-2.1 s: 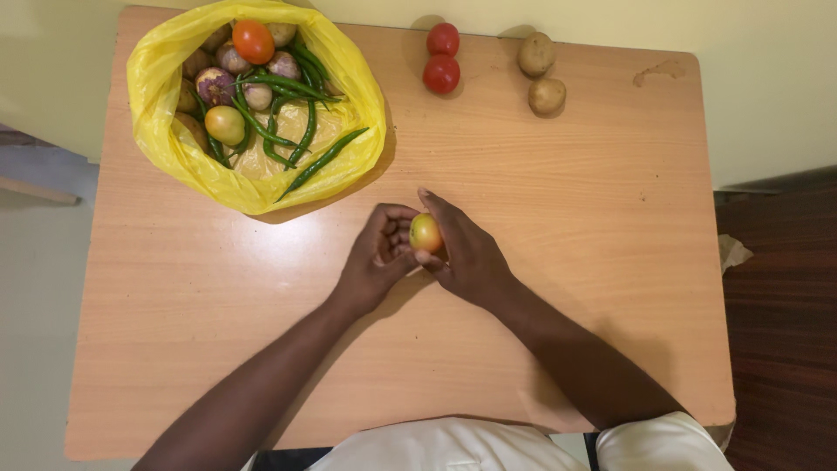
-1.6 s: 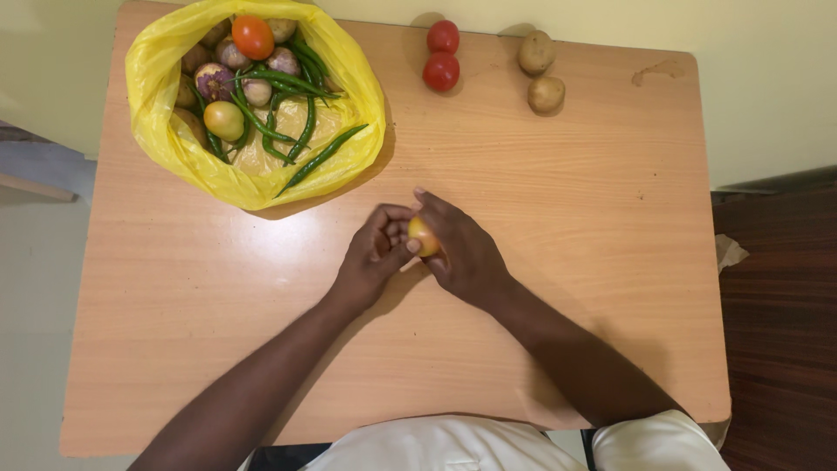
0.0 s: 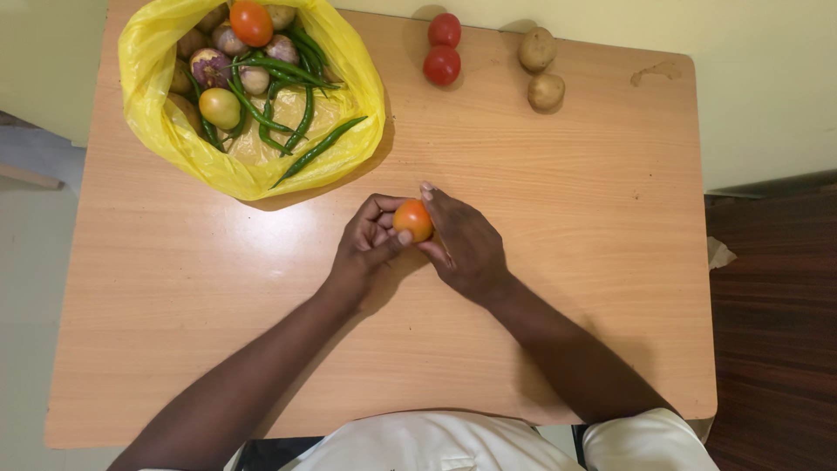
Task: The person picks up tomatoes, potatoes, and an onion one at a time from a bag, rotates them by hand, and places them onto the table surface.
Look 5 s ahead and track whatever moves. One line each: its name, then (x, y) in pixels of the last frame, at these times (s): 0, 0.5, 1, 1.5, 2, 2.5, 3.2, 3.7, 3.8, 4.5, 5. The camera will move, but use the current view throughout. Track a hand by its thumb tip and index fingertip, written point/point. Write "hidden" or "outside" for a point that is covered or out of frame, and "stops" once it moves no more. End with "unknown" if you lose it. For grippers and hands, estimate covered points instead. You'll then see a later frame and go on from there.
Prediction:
left hand: (409, 233)/(409, 210) (417, 239)/(400, 211) (416, 239)/(408, 214) (415, 237)/(405, 191) (417, 245)/(417, 212) (414, 228)/(419, 211) (416, 234)/(427, 202) (420, 239)/(423, 208) (417, 243)/(417, 206) (419, 233)/(412, 214) (418, 236)/(415, 214)
right hand: (413, 241)/(425, 193) (420, 235)/(424, 189) (417, 246)/(408, 206) (411, 240)/(416, 199) (410, 250)/(412, 196) (401, 247)/(408, 213) (411, 236)/(417, 220) (412, 237)/(403, 206) (414, 249)/(407, 202) (411, 241)/(404, 200) (413, 238)/(400, 204)

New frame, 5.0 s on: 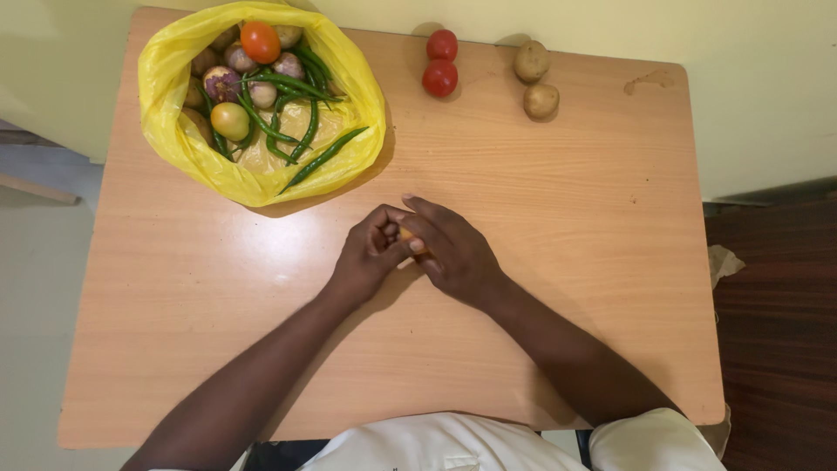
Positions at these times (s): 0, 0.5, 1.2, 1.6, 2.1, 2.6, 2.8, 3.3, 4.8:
yellow-orange tomato: (411, 237) (405, 226) (414, 224) (417, 222) (419, 231) (419, 233) (413, 235) (481, 145) (477, 65)
small purple onion: (288, 67) (288, 67) (288, 67) (288, 67) (288, 67) (288, 67) (288, 67) (288, 67) (272, 61)
left hand: (420, 245)/(417, 225) (417, 248)/(405, 205) (417, 243)/(409, 210) (407, 233)/(413, 213) (422, 252)/(410, 217) (420, 253)/(408, 216) (414, 240)/(406, 218) (408, 228)/(391, 204) (392, 208)/(377, 212)
right hand: (416, 247)/(402, 213) (413, 252)/(408, 213) (416, 252)/(417, 191) (420, 248)/(420, 195) (412, 258)/(416, 197) (411, 253)/(417, 196) (410, 258)/(407, 204) (459, 162)/(485, 124) (285, 83)/(278, 53)

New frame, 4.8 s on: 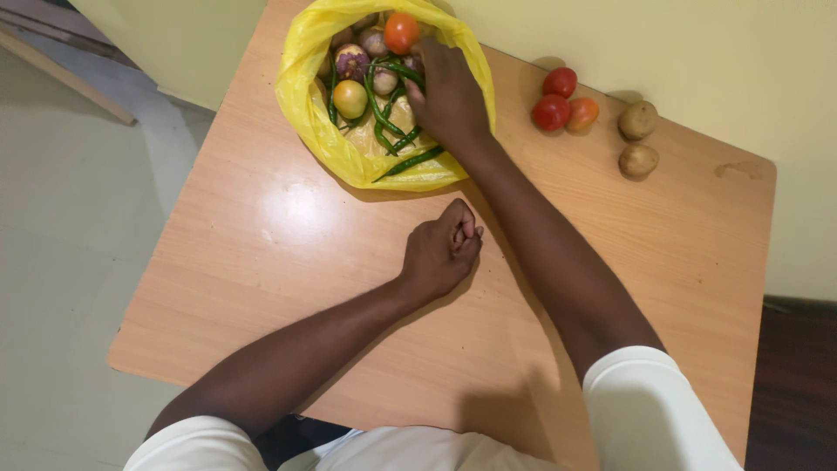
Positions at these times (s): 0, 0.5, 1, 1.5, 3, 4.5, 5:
small purple onion: (413, 64) (406, 75) (479, 196) (514, 258) (519, 263) stops
left hand: (479, 233)/(464, 233) (480, 231)/(464, 230) (442, 205)/(472, 209) (503, 255)/(503, 238) (509, 267)/(506, 240) (514, 277)/(509, 243) (506, 270)/(507, 242)
right hand: (409, 85)/(416, 57) (418, 95)/(402, 56) (479, 222)/(491, 173) (506, 278)/(530, 243) (509, 282)/(531, 245) (510, 288)/(535, 241) (511, 288)/(526, 253)

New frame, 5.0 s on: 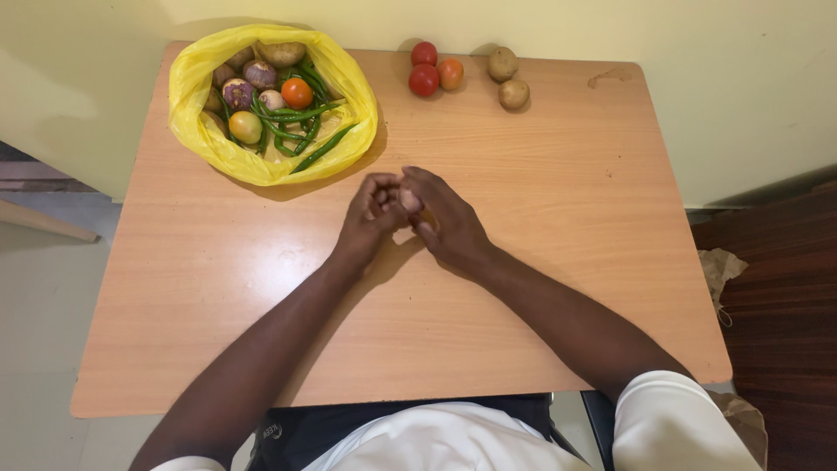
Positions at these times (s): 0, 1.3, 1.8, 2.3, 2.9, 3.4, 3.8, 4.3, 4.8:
left hand: (407, 208)/(400, 186) (407, 204)/(401, 189) (409, 210)/(399, 185) (408, 200)/(411, 194) (406, 200)/(392, 184) (401, 205)/(390, 180) (402, 207)/(394, 187) (400, 199)/(396, 184) (383, 185)/(404, 186)
right hand: (415, 221)/(403, 178) (409, 227)/(402, 176) (409, 222)/(407, 169) (408, 218)/(399, 179) (410, 218)/(403, 175) (407, 214)/(401, 174) (406, 220)/(403, 171) (407, 220)/(401, 172) (406, 219)/(413, 160)

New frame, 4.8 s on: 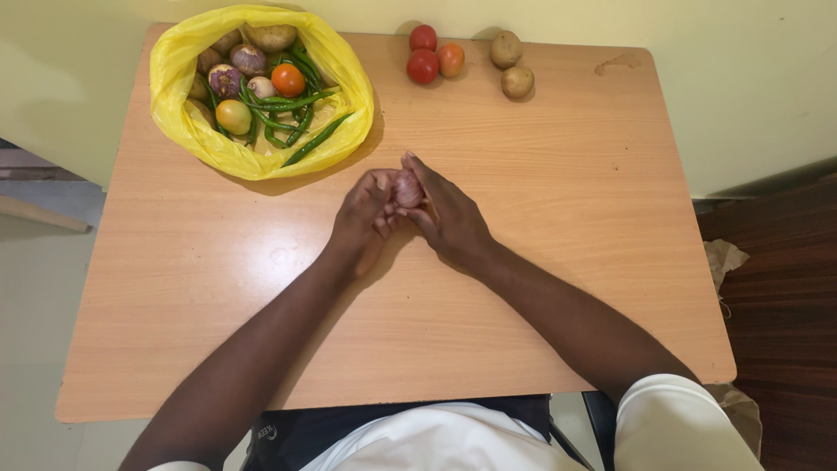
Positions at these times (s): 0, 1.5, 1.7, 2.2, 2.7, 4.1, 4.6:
left hand: (381, 180)/(403, 181) (392, 179)/(400, 173) (404, 197)/(396, 177) (409, 209)/(395, 178) (405, 199)/(400, 174) (407, 207)/(396, 182) (404, 193)/(407, 189)
right hand: (405, 215)/(413, 153) (412, 211)/(407, 170) (406, 221)/(401, 166) (408, 218)/(405, 160) (411, 214)/(413, 156) (414, 218)/(404, 172) (406, 217)/(402, 173)

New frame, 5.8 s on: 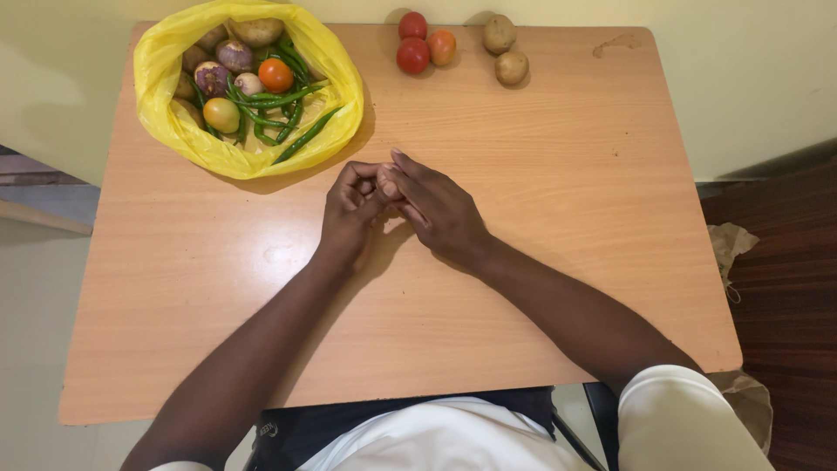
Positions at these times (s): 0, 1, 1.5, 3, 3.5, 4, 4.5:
left hand: (388, 184)/(386, 177) (393, 185)/(397, 177) (389, 184)/(397, 182) (404, 205)/(380, 172) (402, 196)/(393, 177) stops

